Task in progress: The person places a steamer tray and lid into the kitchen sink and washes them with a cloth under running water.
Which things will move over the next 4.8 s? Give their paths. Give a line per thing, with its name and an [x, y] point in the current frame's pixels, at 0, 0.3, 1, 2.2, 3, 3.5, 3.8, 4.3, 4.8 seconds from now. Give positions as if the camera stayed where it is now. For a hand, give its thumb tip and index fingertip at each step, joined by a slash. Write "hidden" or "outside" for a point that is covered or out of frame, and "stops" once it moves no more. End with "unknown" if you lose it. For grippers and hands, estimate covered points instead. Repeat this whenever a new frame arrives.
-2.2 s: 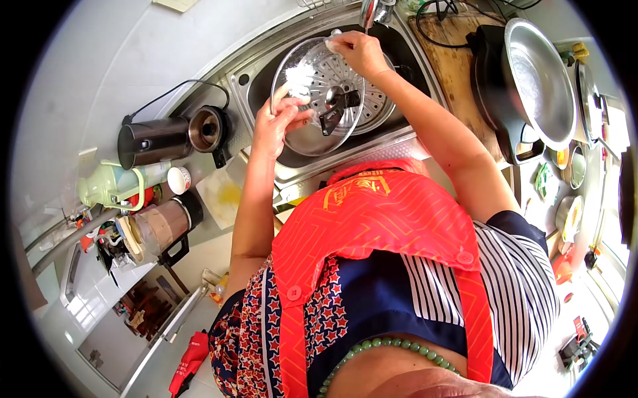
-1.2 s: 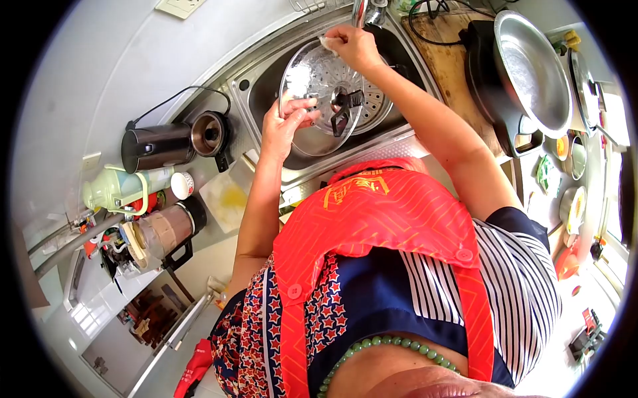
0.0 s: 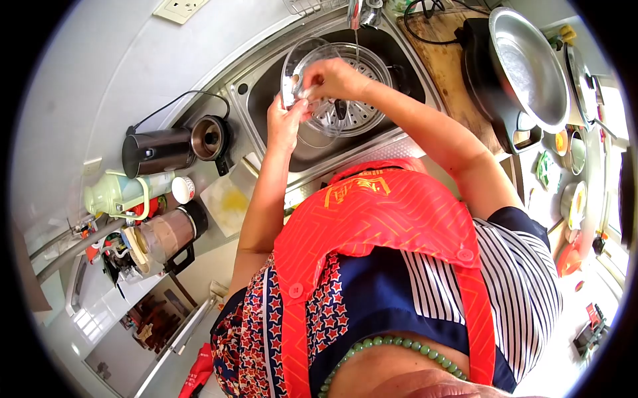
glass lid with black handle: [315, 94] [324, 91] [329, 88] [335, 84] [339, 84] stops
small white cloth: [308, 94] [325, 64] [311, 69] [354, 46] hidden hidden [345, 64] [343, 61] hidden
left hand: [305, 100]/[299, 85] [314, 97]/[310, 83] [322, 96]/[318, 78] [322, 109]/[319, 86] [320, 87]/[318, 68] [322, 88]/[321, 67] [323, 92]/[321, 68] stops
right hand: [313, 94]/[309, 86] [325, 66]/[324, 60] [315, 68]/[312, 62] [345, 37]/[350, 37] [315, 72]/[314, 70] [320, 68]/[320, 61] [326, 39]/[332, 38] [323, 39]/[330, 35] [320, 53]/[319, 49]

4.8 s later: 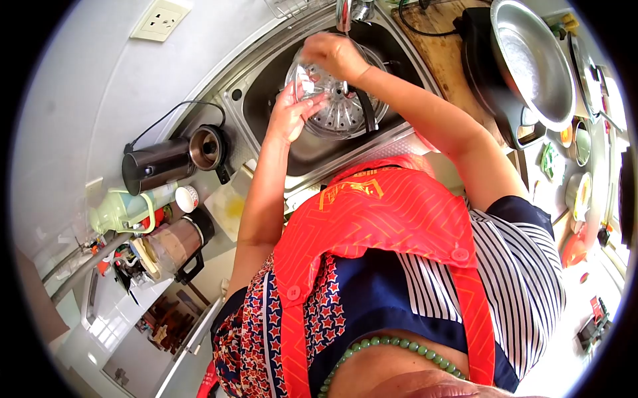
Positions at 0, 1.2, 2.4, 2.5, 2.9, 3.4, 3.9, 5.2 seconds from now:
glass lid with black handle: [333, 88] [336, 87] [329, 86] [328, 86] [337, 84] [339, 85] [327, 81] [319, 90]
small white cloth: hidden hidden [352, 51] [351, 50] [340, 51] [326, 52] [322, 58] hidden
left hand: [312, 102]/[309, 75] [308, 102]/[305, 77] [305, 117]/[302, 87] [308, 115]/[308, 88] [310, 91]/[313, 66] [300, 99]/[304, 70] [280, 93]/[284, 68] [290, 86]/[289, 72]
right hand: [308, 59]/[307, 54] [300, 81]/[295, 77] [345, 40]/[342, 36] [342, 36]/[339, 35] [315, 61]/[315, 46] [327, 54]/[323, 45] [330, 63]/[320, 56] [337, 108]/[321, 94]

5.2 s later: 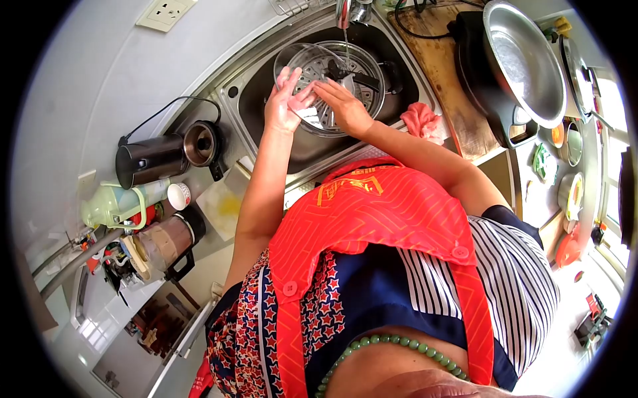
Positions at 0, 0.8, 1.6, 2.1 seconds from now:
glass lid with black handle: [317, 86] [318, 83] [354, 72] [363, 65]
left hand: [289, 80]/[288, 68] [280, 74]/[283, 75] [334, 77]/[338, 60] [325, 66]/[310, 44]
right hand: [334, 104]/[319, 90] [342, 102]/[350, 88] [340, 94]/[354, 89] [352, 83]/[360, 81]

